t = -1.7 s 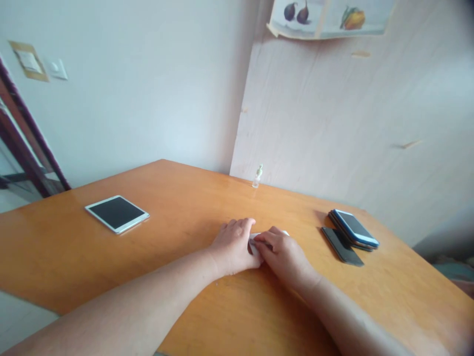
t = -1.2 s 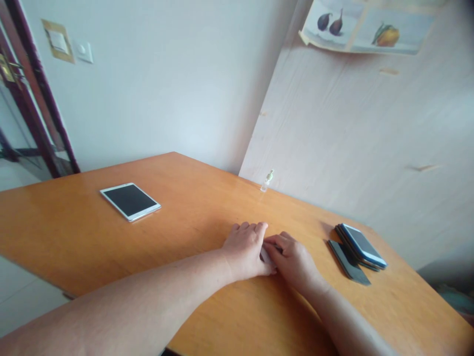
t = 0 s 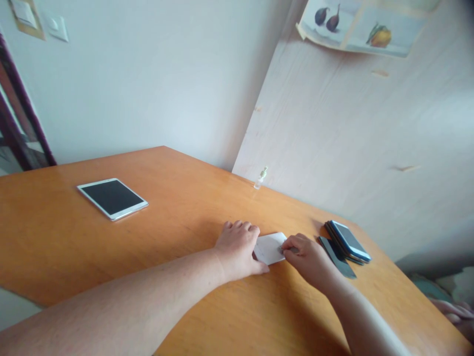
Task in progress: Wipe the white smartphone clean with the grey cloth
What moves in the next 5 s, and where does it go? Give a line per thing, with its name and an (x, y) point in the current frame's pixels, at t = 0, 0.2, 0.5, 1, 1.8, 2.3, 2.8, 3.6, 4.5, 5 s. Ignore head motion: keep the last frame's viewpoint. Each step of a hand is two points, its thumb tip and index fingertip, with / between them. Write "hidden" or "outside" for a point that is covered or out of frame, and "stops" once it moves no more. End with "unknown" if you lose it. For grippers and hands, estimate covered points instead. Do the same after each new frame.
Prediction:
small grey cloth: (285, 250) (276, 256) (274, 258) (269, 261) (281, 238) (260, 241) (265, 242) (287, 240) (285, 239) (275, 236)
left hand: (268, 272)/(257, 241) (268, 270)/(257, 242) (268, 271)/(258, 241) (267, 270)/(257, 241) (265, 268)/(258, 239) (264, 264)/(259, 231) (265, 268)/(259, 231) (266, 270)/(259, 234) (266, 271)/(259, 234) (266, 271)/(259, 230)
right hand: (288, 253)/(284, 255) (284, 257)/(279, 260) (283, 258)/(277, 261) (279, 258)/(273, 261) (283, 244)/(275, 241) (271, 252)/(259, 240) (272, 248)/(264, 238) (291, 242)/(287, 244) (285, 243)/(280, 245) (277, 244)/(269, 234)

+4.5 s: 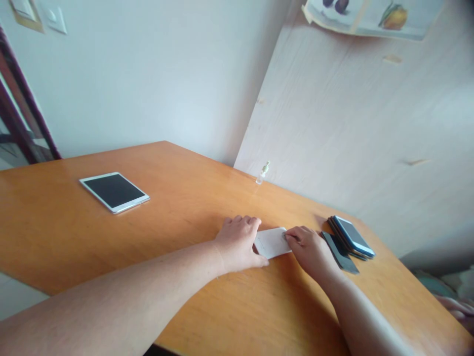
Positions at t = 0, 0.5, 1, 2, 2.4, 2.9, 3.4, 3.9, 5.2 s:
small grey cloth: (287, 234) (276, 230) (277, 232) (283, 250) (287, 244) (283, 237) (275, 237) (286, 233) (288, 222)
left hand: (266, 265)/(260, 229) (266, 265)/(260, 225) (266, 264)/(261, 224) (268, 264)/(257, 240) (266, 262)/(257, 241) (263, 258)/(255, 240) (262, 258)/(254, 240) (267, 258)/(251, 237) (261, 239)/(266, 236)
right hand: (287, 238)/(282, 239) (279, 238)/(270, 229) (281, 241)/(272, 232) (291, 255)/(288, 254) (292, 251)/(290, 251) (285, 243)/(282, 244) (282, 242)/(276, 242) (292, 236)/(288, 235) (292, 227)/(284, 228)

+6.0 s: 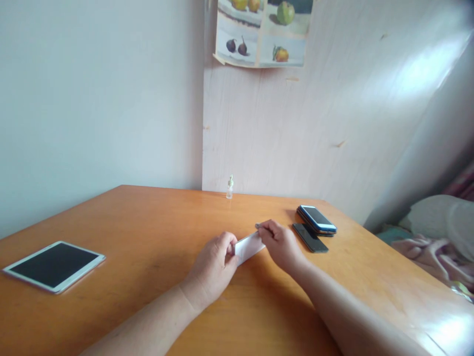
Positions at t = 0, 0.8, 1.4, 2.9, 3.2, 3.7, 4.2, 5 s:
white smartphone: (249, 247) (244, 246) (244, 245) (240, 247) (241, 248) (239, 285) (236, 314) (237, 321)
small grey cloth: (258, 227) (248, 241) (243, 244) (256, 236) (257, 238) (253, 255) (262, 278) (243, 323)
left hand: (234, 257)/(236, 253) (236, 257)/(233, 251) (236, 256)/(233, 251) (239, 266)/(230, 249) (237, 269)/(231, 251) (240, 318)/(226, 289) (238, 355)/(217, 331) outside/(220, 331)
right hand: (261, 231)/(258, 234) (253, 244)/(251, 246) (247, 247)/(246, 249) (258, 238)/(256, 240) (259, 239)/(256, 241) (256, 257)/(252, 256) (265, 285)/(258, 280) (246, 326)/(241, 323)

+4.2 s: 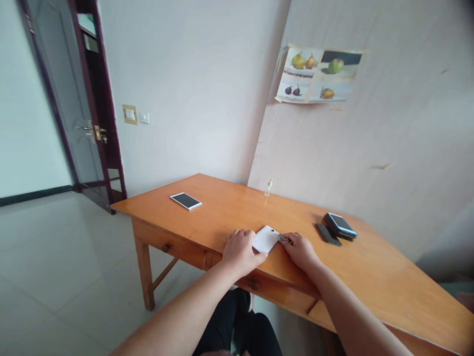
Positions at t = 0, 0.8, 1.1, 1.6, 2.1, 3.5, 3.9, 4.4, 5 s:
small grey cloth: (283, 238) (268, 248) (269, 243) (266, 239) hidden hidden hidden hidden hidden
left hand: (264, 255)/(255, 243) (263, 254)/(257, 242) (262, 254)/(257, 240) (263, 253)/(258, 239) (260, 255)/(261, 256) (259, 255)/(263, 253) stops
right hand: (284, 241)/(280, 240) (270, 247)/(266, 250) (271, 244)/(266, 244) (269, 247)/(264, 243) (266, 257)/(259, 242) (266, 241)/(262, 231) (266, 251)/(260, 237) (272, 255)/(268, 240) (273, 247)/(271, 235)

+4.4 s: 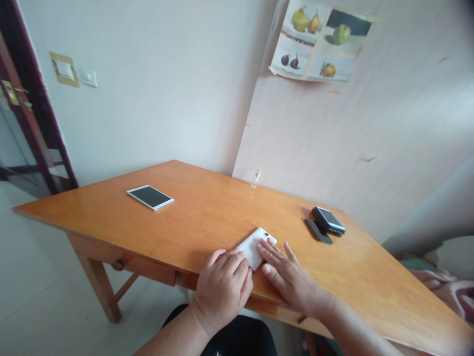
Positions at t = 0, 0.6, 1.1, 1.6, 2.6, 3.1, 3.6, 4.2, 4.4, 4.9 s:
white smartphone: (253, 248) (253, 250) (250, 248) (256, 243) (254, 215) (263, 210) (266, 210) (265, 211) (257, 214) (255, 216)
left hand: (248, 272)/(252, 267) (248, 272)/(254, 267) (247, 272)/(253, 268) (248, 273)/(252, 270) (260, 223)/(251, 212) (255, 221)/(250, 205) (254, 219)/(252, 213) (251, 219)/(248, 201) (253, 223)/(249, 201) (252, 223)/(250, 202)
right hand: (265, 270)/(258, 246) (265, 257)/(261, 239) (254, 253)/(248, 238) (248, 254)/(238, 241) (260, 214)/(262, 209) (251, 213)/(247, 209) (252, 213)/(250, 208) (251, 212)/(246, 209) (260, 210)/(259, 208) (258, 212)/(257, 209)

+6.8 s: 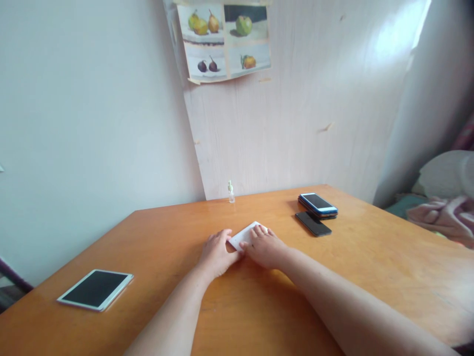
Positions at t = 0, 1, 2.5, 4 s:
white smartphone: (245, 236) (250, 234) (253, 227) (253, 227)
left hand: (239, 251)/(232, 233) (236, 251)/(232, 234) (240, 245)/(231, 235) (236, 240)/(232, 238)
right hand: (241, 245)/(247, 234) (231, 250)/(235, 237) (238, 236)/(236, 226) (235, 237)/(231, 228)

